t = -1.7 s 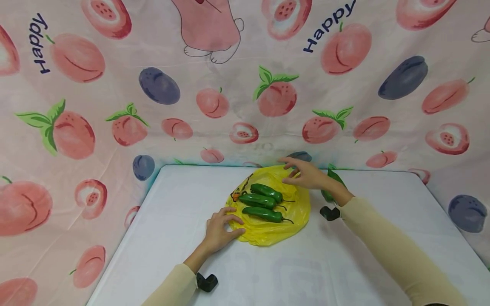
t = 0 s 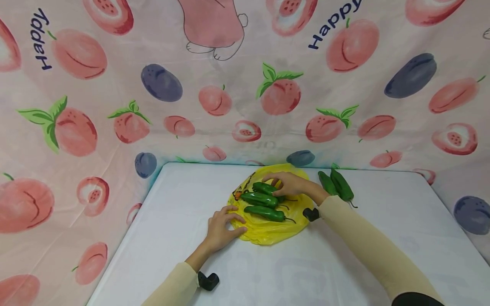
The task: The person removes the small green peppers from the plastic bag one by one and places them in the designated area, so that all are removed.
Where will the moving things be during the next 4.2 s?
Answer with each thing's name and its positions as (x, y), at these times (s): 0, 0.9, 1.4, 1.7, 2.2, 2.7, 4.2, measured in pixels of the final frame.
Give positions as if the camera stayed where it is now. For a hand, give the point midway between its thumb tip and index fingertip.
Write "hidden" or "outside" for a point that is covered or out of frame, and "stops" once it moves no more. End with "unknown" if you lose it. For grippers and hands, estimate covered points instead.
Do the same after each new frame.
small green pepper: (267, 190) (268, 189) (268, 190) (269, 190) (270, 188) (272, 183) (279, 174)
right hand: (268, 188) (269, 190) (269, 190) (269, 191) (270, 189) (272, 183) (281, 173)

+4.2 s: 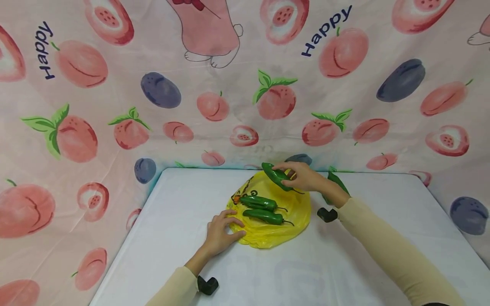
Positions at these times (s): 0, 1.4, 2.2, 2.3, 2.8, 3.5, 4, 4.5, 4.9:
small green pepper: (276, 177) (326, 178) (348, 179) (350, 179) (357, 183) (356, 190) stops
right hand: (278, 176) (328, 176) (350, 179) (352, 179) (358, 180) (357, 186) stops

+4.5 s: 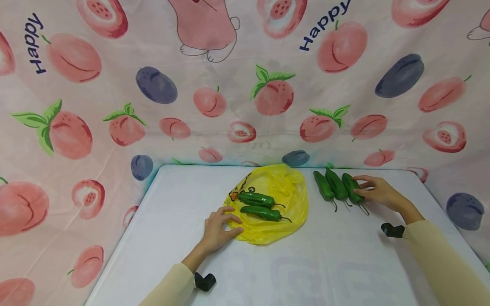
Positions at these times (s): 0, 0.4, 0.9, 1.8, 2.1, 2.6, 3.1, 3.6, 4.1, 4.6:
right hand: (352, 185) (353, 185) (353, 185) (351, 186) (351, 186) (351, 183) (347, 177) (331, 168) (312, 165) (289, 165)

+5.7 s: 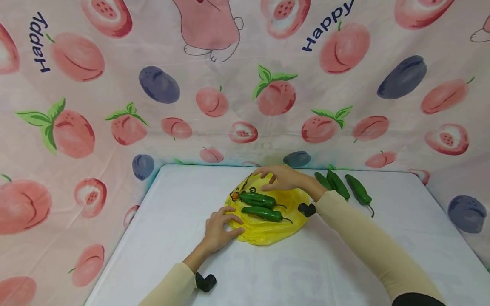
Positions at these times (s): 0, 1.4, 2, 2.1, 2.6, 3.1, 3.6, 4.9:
small green pepper: (259, 200) (258, 200) (258, 200) (258, 200) (260, 198) (264, 193) (268, 191) (305, 194)
right hand: (258, 182) (254, 198) (255, 199) (255, 199) (257, 197) (261, 194) (264, 192) (302, 194)

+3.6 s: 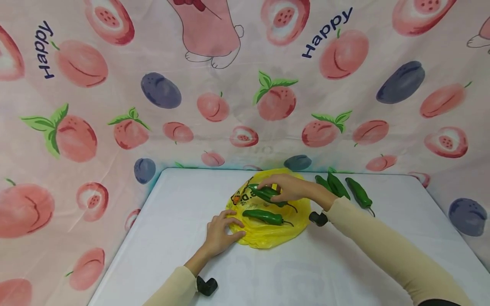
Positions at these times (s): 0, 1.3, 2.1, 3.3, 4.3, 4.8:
small green pepper: (269, 195) (306, 197) (327, 211) (334, 224) stops
right hand: (265, 195) (302, 197) (325, 208) (333, 218) stops

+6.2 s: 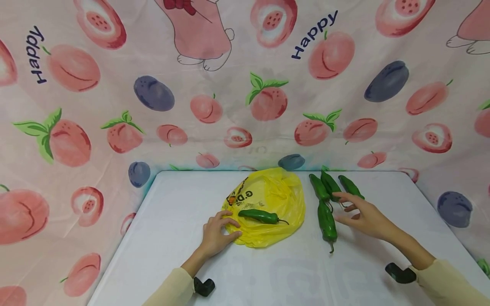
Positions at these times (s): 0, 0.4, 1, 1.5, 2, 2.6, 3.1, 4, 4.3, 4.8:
right hand: (335, 206) (328, 202) (307, 195) (293, 193) (284, 193) (272, 196) (264, 200) (257, 211) (257, 212) (256, 215)

